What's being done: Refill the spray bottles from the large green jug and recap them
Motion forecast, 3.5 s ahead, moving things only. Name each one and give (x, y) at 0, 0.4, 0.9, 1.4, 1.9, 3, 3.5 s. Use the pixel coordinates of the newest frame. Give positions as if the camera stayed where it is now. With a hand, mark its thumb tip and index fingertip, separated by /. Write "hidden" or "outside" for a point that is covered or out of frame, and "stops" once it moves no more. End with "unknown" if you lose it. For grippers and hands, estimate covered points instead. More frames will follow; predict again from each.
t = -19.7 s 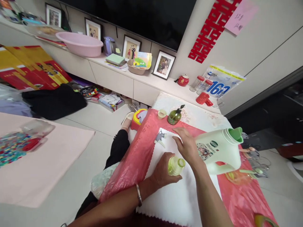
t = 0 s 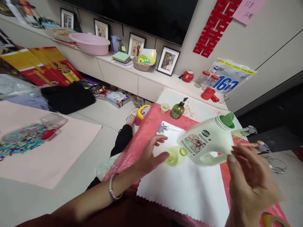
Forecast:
grey trigger spray head: (163, 128) (163, 129) (167, 115) (238, 133) (205, 149) (183, 151) (183, 151)
left hand: (169, 154)/(166, 140) (178, 173)/(174, 146) (176, 170)/(173, 145) (177, 170)/(173, 145) (178, 170)/(174, 145) (178, 172)/(174, 146) (179, 164)/(181, 149)

